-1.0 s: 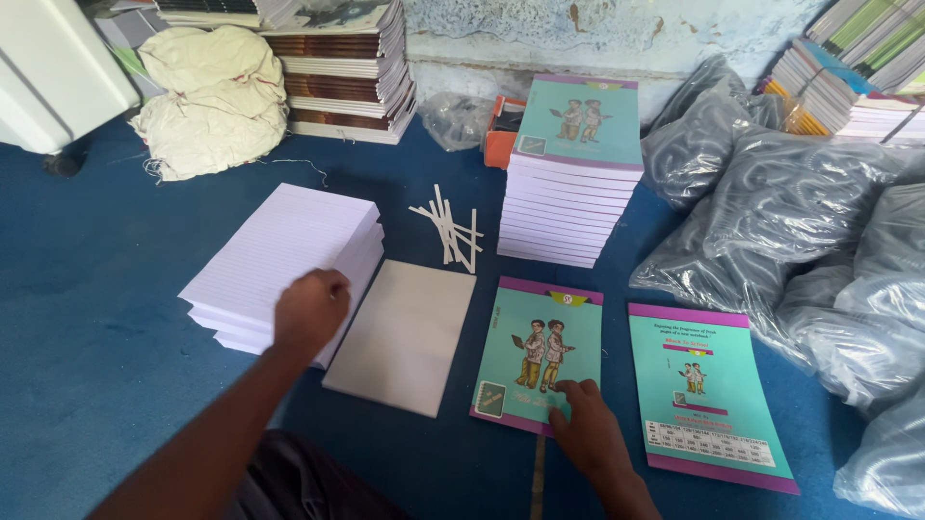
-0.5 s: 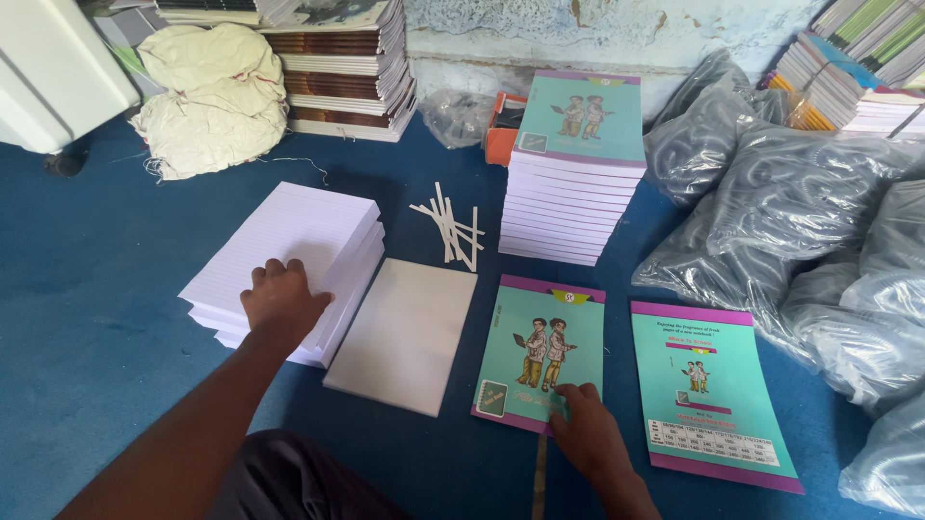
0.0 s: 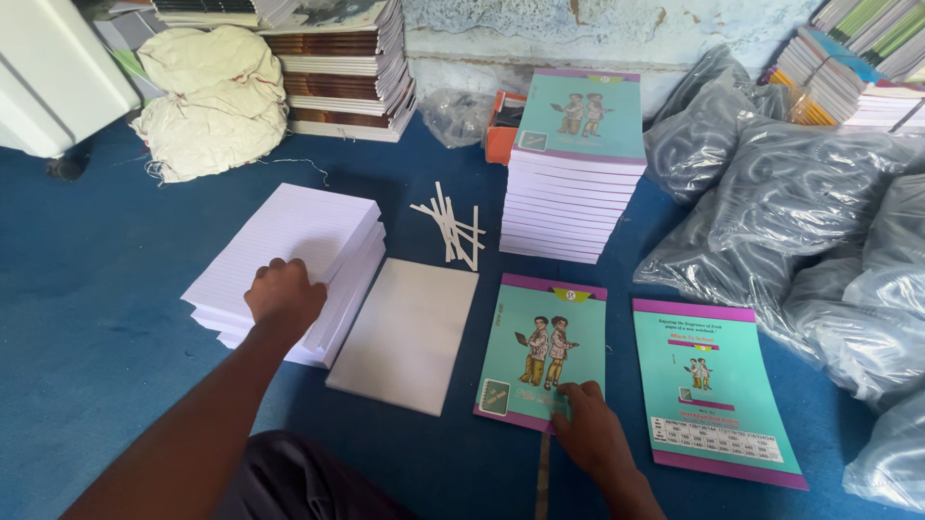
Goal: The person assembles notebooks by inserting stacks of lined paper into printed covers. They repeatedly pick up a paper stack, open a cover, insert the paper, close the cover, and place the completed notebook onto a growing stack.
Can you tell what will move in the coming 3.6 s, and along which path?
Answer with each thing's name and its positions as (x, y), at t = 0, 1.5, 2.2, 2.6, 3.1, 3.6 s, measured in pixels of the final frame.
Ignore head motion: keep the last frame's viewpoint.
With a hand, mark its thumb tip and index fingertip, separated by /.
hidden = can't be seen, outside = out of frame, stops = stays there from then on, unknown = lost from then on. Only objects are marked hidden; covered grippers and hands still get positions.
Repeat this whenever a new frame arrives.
left hand: (323, 290)/(300, 287) (317, 283)/(300, 288) (308, 288)/(293, 287) (303, 283)/(287, 289) (318, 300)/(282, 298) (236, 255)/(238, 253)
right hand: (557, 414)/(563, 388) (555, 400)/(562, 380) (340, 272)/(340, 274) (317, 246)/(314, 265) (302, 260)/(316, 270) (309, 264)/(330, 255)

